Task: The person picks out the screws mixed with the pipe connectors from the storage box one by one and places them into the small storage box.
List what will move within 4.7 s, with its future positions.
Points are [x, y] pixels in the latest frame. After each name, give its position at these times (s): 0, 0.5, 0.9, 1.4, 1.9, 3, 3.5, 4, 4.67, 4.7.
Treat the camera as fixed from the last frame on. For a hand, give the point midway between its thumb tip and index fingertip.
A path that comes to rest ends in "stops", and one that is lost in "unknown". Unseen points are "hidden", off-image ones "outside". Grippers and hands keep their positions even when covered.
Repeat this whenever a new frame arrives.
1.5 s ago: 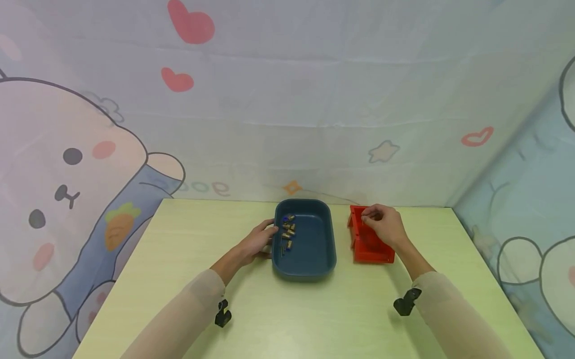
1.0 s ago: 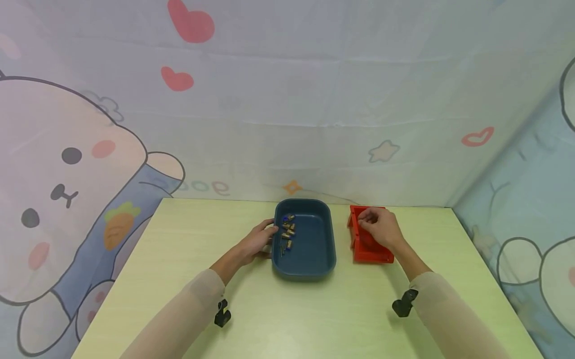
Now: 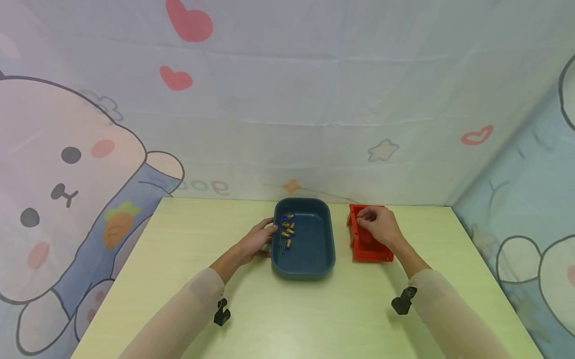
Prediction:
right hand: [352, 217] [342, 214] [330, 214] [320, 214] [313, 214] [293, 221] [283, 223] [280, 227] [279, 233] [279, 233]

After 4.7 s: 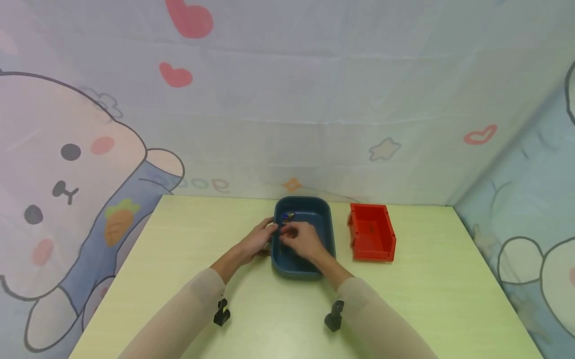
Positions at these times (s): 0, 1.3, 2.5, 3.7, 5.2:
right hand: [279, 232] [279, 241] stops

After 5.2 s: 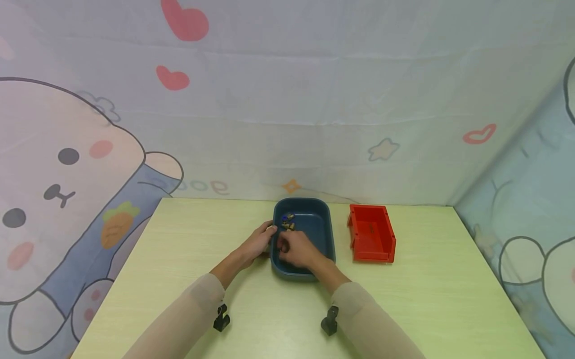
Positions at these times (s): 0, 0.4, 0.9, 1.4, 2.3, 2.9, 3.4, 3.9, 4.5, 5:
small dark metal screw: [281, 250] [280, 245] [281, 239] [293, 233] [308, 233] [314, 231] [329, 227] [337, 226] [348, 225] [360, 220]
right hand: [279, 246] [279, 241] [280, 236] [291, 230] [304, 227] [309, 225] [323, 218] [331, 218] [342, 217] [354, 213]

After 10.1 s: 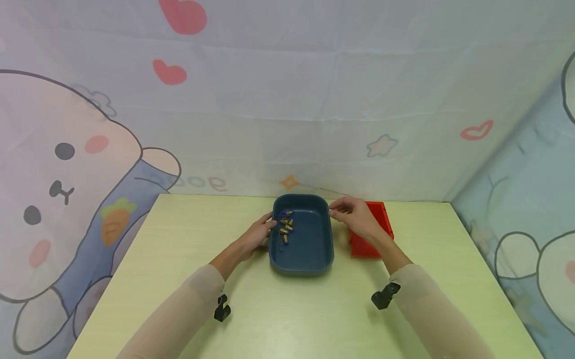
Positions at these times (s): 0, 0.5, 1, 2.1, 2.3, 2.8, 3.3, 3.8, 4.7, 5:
right hand: [325, 209] [319, 211] [308, 214] [289, 219] [286, 220] [282, 222] [279, 226] [280, 232] [280, 241] [279, 242]

